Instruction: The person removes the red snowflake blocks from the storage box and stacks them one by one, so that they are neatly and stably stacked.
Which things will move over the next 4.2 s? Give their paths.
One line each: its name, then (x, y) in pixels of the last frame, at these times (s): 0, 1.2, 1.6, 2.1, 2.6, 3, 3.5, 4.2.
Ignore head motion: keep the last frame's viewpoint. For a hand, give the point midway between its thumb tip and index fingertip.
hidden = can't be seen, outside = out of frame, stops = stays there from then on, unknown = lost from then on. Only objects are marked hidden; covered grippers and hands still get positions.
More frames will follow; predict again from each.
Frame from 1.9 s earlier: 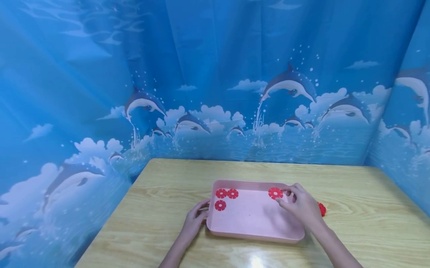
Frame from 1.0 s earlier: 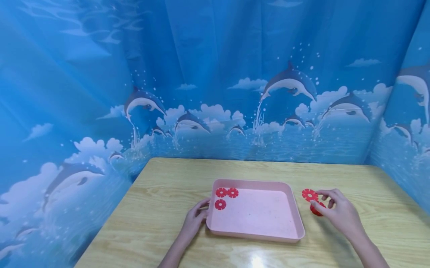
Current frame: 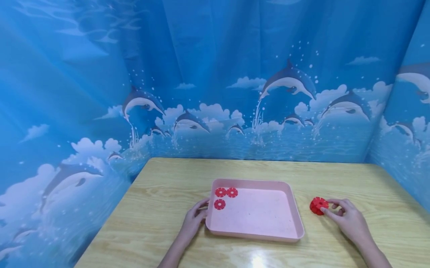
right hand: (324, 205) (322, 207) (322, 208) (321, 208) (326, 202) (306, 195) (254, 194) (223, 204)

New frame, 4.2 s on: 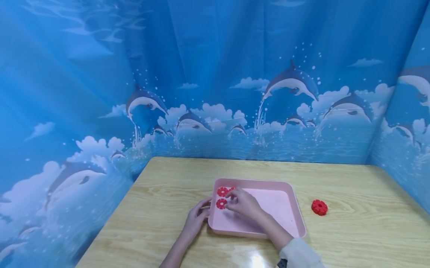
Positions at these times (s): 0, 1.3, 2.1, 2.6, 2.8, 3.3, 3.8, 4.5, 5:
red snowflake block: (222, 204) (222, 205) (244, 200) (260, 201) (267, 201) (290, 199) (311, 196) (321, 202) (320, 205)
right hand: (226, 203) (225, 205) (246, 202) (263, 203) (270, 204) (294, 202) (314, 199) (325, 204) (324, 207)

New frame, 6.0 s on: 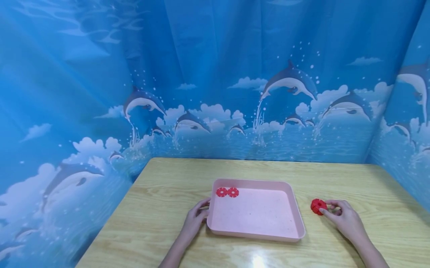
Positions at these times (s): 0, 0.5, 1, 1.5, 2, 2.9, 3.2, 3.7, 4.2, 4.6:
red snowflake block: (233, 192) (233, 192) (233, 192) (233, 192) (233, 192) (233, 192) (233, 192) (234, 193) (241, 190) (251, 193)
right hand: (323, 207) (323, 206) (321, 198) (276, 189) (240, 191) (234, 195) (234, 195) (236, 194) (243, 192) (253, 194)

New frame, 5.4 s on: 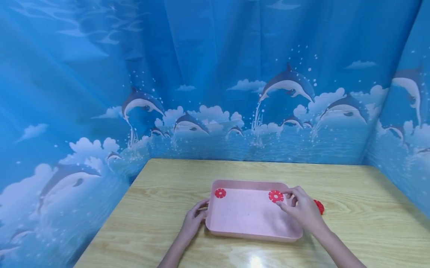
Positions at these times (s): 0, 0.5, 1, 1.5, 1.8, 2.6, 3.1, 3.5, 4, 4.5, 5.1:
red snowflake block: (276, 197) (298, 197) (311, 196) (317, 201) (318, 203) stops
right hand: (280, 199) (301, 199) (315, 200) (320, 203) (321, 206) (321, 207) (320, 208) (321, 208) (321, 207) (317, 199) (255, 189)

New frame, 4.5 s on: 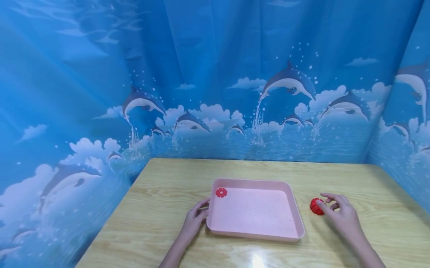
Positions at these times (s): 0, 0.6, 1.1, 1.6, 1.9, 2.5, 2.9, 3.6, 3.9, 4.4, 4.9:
red snowflake block: (221, 192) (221, 192) (221, 192) (221, 192) (221, 192) (222, 192) (223, 193) (242, 190) (260, 190) (280, 192) (299, 194)
right hand: (319, 197) (256, 188) (226, 190) (223, 194) (223, 195) (224, 194) (224, 194) (245, 193) (263, 192) (284, 195) (303, 197)

